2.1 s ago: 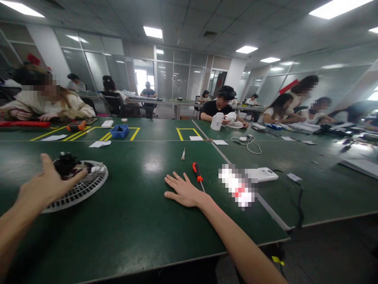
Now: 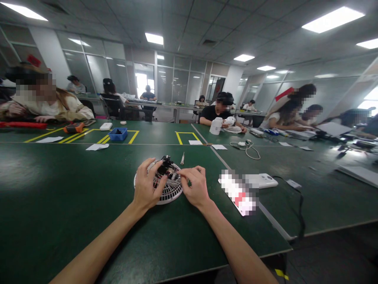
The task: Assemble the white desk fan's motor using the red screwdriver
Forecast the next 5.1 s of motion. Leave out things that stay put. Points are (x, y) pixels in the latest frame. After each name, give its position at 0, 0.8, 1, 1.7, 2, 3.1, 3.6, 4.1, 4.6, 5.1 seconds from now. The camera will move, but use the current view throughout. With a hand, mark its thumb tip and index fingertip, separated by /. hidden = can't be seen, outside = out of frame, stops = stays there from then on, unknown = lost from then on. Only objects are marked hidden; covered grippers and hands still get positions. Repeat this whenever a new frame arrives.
red and black screwdriver: (199, 181) (199, 181) (199, 181) (197, 182) (196, 182) (198, 168) stops
left hand: (164, 176)/(162, 161) (168, 182)/(175, 177) (167, 182)/(171, 179) (160, 180)/(162, 181) (161, 181)/(162, 182) (163, 178)/(165, 178) stops
right hand: (183, 176)/(176, 175) (175, 182)/(173, 186) (174, 183)/(170, 187) (192, 182)/(196, 175) (193, 182)/(196, 171) (199, 162)/(207, 160) (199, 165)/(207, 162) stops

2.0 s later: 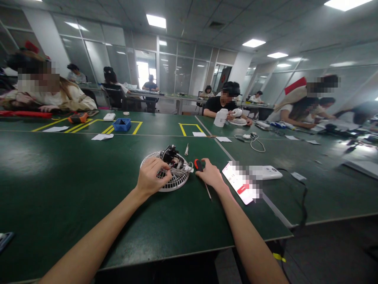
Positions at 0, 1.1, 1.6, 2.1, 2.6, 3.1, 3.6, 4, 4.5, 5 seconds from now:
red and black screwdriver: (201, 171) (205, 157) stops
right hand: (197, 172)/(200, 161) (205, 152)/(213, 151) (205, 155)/(213, 152) (206, 157)/(213, 151) stops

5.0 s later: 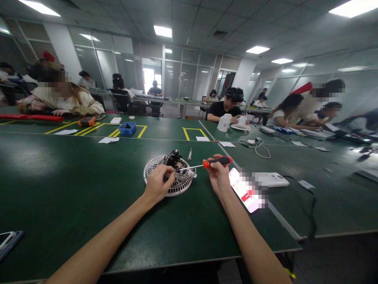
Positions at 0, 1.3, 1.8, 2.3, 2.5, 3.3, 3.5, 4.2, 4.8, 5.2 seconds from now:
white fan grille with black motor: (171, 172) (172, 173) (171, 173) (169, 178) (169, 177) (168, 179) stops
left hand: (173, 173)/(173, 174) (178, 166)/(179, 164) (174, 165)/(169, 152) (175, 165)/(167, 159) (176, 165)/(168, 159) (177, 166)/(165, 159) (177, 166)/(165, 154) (180, 166)/(167, 157) stops
right hand: (211, 163)/(217, 157) (216, 157)/(219, 160) (224, 162)/(226, 165) (219, 161)/(223, 165) (219, 161)/(224, 164) (218, 157)/(220, 163) (220, 159)/(221, 164) (213, 162)/(216, 166) stops

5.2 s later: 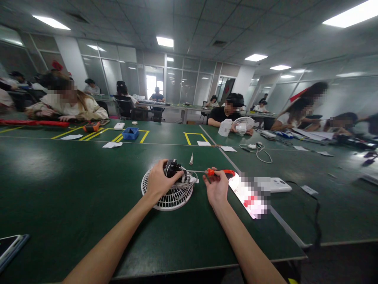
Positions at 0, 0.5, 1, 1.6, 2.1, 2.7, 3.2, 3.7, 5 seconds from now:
right hand: (214, 169)/(215, 169) (214, 166)/(215, 171) (212, 165)/(213, 172) (214, 168)/(214, 171) (214, 168)/(214, 169) (211, 162)/(214, 174) (213, 161)/(217, 177) (210, 163)/(211, 171) (207, 167)/(214, 165)

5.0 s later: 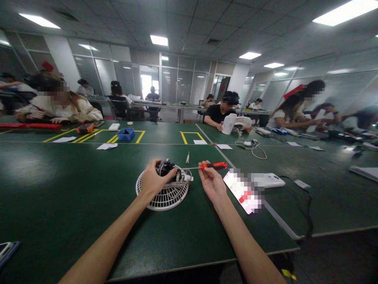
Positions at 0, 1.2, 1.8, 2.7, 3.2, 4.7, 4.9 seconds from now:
right hand: (202, 165)/(208, 162) (201, 164)/(206, 166) (203, 162)/(206, 165) (201, 165)/(206, 165) (202, 163)/(203, 168) stops

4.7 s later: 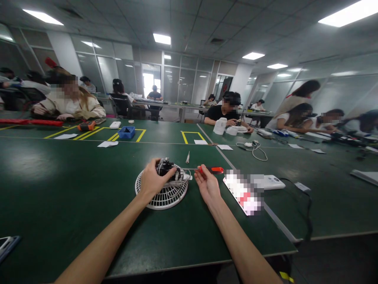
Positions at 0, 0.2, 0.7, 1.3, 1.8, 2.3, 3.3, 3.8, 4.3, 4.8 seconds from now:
right hand: (200, 164)/(203, 165) (202, 162)/(204, 168) (200, 163)/(203, 168) (202, 164)/(206, 167) (206, 163)/(208, 166) (205, 166)/(209, 167) (205, 162)/(207, 166) (205, 162)/(207, 166) (204, 163)/(210, 165) (208, 166)/(209, 167)

